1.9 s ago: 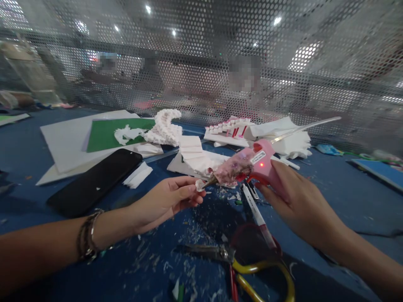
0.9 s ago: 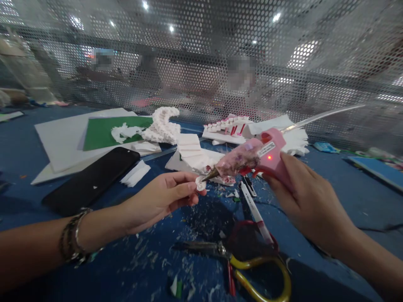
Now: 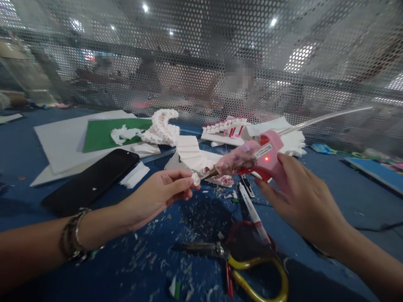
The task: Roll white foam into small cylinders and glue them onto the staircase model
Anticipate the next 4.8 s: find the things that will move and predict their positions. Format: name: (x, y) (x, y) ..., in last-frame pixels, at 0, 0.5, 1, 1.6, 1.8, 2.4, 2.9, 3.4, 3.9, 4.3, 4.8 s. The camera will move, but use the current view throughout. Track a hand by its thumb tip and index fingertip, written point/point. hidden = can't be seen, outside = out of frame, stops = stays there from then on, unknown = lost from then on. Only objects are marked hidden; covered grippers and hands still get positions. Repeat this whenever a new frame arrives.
pink hot glue gun: (258, 157) (280, 166) (301, 181) (302, 181) (302, 181) (302, 181) (300, 182) (301, 182) stops
small white foam roll: (196, 179) (193, 163) (198, 166) hidden hidden hidden hidden hidden (200, 166) stops
left hand: (199, 181)/(197, 186) (195, 167)/(196, 163) (200, 169)/(200, 166) (199, 167)/(200, 167) (195, 169)/(202, 165) (189, 170)/(198, 168) (199, 168)/(201, 166) (201, 165)/(198, 167) (201, 163)/(203, 162) (200, 166)/(199, 166) (201, 166)/(198, 167)
right hand: (258, 178)/(262, 160) (277, 182)/(291, 187) (298, 200)/(305, 202) (301, 203)/(303, 197) (299, 201)/(301, 195) (300, 202)/(302, 199) (298, 202)/(303, 201) (300, 203)/(303, 198) (302, 202)/(304, 198) (301, 202)/(307, 203) (302, 201)/(308, 202)

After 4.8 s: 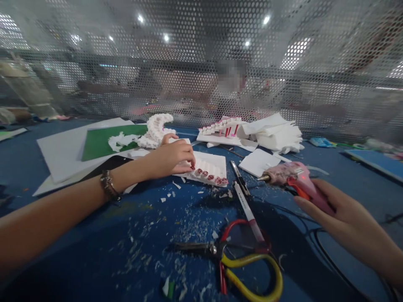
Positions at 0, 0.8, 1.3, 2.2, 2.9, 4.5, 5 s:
pink hot glue gun: (294, 177) (325, 183) (326, 186) (310, 176) (298, 187) (335, 189) (395, 233)
thin white foam strip: hidden (133, 180) (133, 180) (133, 180) (133, 180) (147, 185) (186, 228)
left hand: (194, 167)/(191, 168) (164, 176)/(179, 140) (179, 167)/(188, 142) (177, 152)/(186, 128) unknown
right hand: (291, 196)/(301, 196) (313, 195)/(327, 200) (311, 194)/(328, 203) (306, 186)/(319, 191) (299, 196)/(303, 191) (333, 193)/(340, 195) (202, 269)/(197, 209)

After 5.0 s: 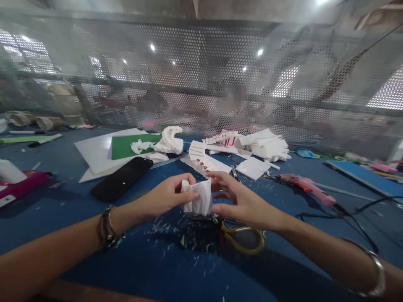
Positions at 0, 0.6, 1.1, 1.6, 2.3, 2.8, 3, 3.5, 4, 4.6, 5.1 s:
thin white foam strip: (198, 197) (215, 184) (223, 206) (233, 198) (274, 186) (281, 180) (280, 195) (258, 216) (256, 219) (265, 201) (230, 233)
red and yellow handled scissors: (229, 231) (229, 231) (229, 231) (229, 231) (228, 227) (215, 224) (211, 223) (199, 218) (188, 192) (181, 184) (181, 180)
white marker with red cap: (243, 202) (243, 202) (243, 202) (243, 202) (243, 202) (243, 202) (243, 202) (238, 196) (242, 193) (254, 184) (255, 193)
left hand: (201, 195)/(192, 192) (193, 171)/(182, 170) (206, 214)/(209, 177) (197, 188)/(203, 194) (224, 234)/(222, 210) (209, 223)/(210, 220) (206, 221)/(210, 221) (195, 199)/(192, 210) (185, 180)/(186, 185) (186, 173)/(191, 177) (225, 228)/(219, 231)
right hand: (211, 209)/(206, 183) (242, 183)/(240, 185) (234, 193)/(236, 200) (252, 181)/(258, 190) (289, 173)/(289, 178) (302, 168)/(304, 177) (278, 177)/(276, 192) (248, 207)/(255, 220) (248, 211)/(251, 223) (263, 191)/(262, 199) (240, 237)/(233, 237)

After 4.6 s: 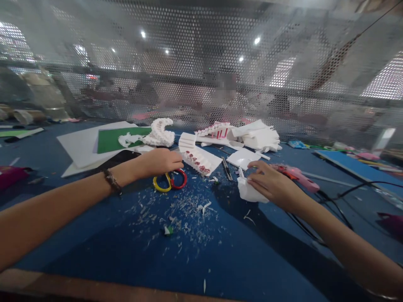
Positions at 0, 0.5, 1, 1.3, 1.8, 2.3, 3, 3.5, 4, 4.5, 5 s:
thin white foam strip: (251, 190) (211, 221) (213, 216) (216, 220) (209, 207) (209, 208) (208, 211) (212, 210) (210, 213) (202, 197) (202, 197)
left hand: (173, 165)/(179, 169) (207, 216)/(201, 219) (200, 216)/(196, 218) (199, 220)/(196, 221) (193, 208)/(194, 213) (204, 231)/(205, 220) (216, 232)/(209, 224) (210, 222)/(207, 225) (212, 234)/(212, 222) (211, 225)/(207, 227) (210, 227)/(208, 226)
right hand: (248, 180)/(248, 188) (218, 223)/(213, 224) (233, 201)/(237, 207) (230, 224)/(228, 209) (228, 227)/(223, 230) (223, 228)/(219, 233) (218, 217)/(226, 227) (220, 219)/(229, 225) (222, 221)/(222, 221) (221, 226)/(218, 227) (219, 224)/(221, 229)

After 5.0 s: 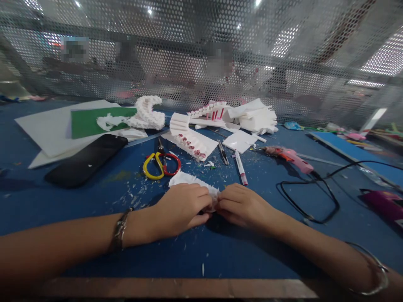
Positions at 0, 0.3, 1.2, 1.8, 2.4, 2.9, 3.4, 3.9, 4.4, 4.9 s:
thin white foam strip: (198, 184) (198, 183) (201, 214) (199, 191) (193, 173) (214, 160) (218, 158) (206, 202) (200, 204) (198, 205)
left hand: (207, 214)/(205, 212) (208, 211)/(205, 212) (185, 209)/(187, 225) (184, 187)/(193, 178) (182, 159)/(174, 164) (217, 143)/(218, 165) (223, 168)/(224, 135) (210, 194)/(208, 196) (217, 186)/(214, 188) (211, 188)/(215, 190)
right hand: (217, 210)/(219, 214) (217, 210)/(216, 214) (216, 197)/(205, 174) (213, 177)/(209, 176) (239, 170)/(236, 160) (216, 150)/(223, 149) (226, 151)/(231, 155) (228, 190)/(229, 189) (226, 189)/(223, 185) (223, 191)/(215, 196)

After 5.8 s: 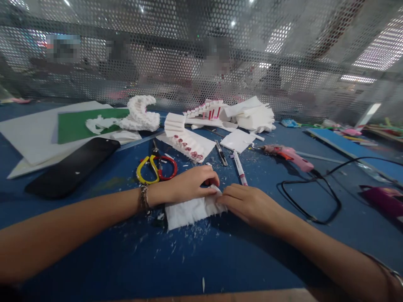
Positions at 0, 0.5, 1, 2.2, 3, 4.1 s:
thin white foam strip: (195, 211) (198, 210) (199, 213) (200, 204) (199, 138) (204, 178)
left hand: (217, 192)/(216, 191) (221, 190)/(221, 183) (221, 194)/(220, 192) (222, 185)/(230, 165) (206, 130)/(195, 152) (205, 144)/(192, 166)
right hand: (226, 204)/(218, 209) (221, 195)/(221, 188) (220, 194)/(223, 194) (225, 191)/(233, 204) (203, 151)/(205, 160) (205, 161)/(199, 161)

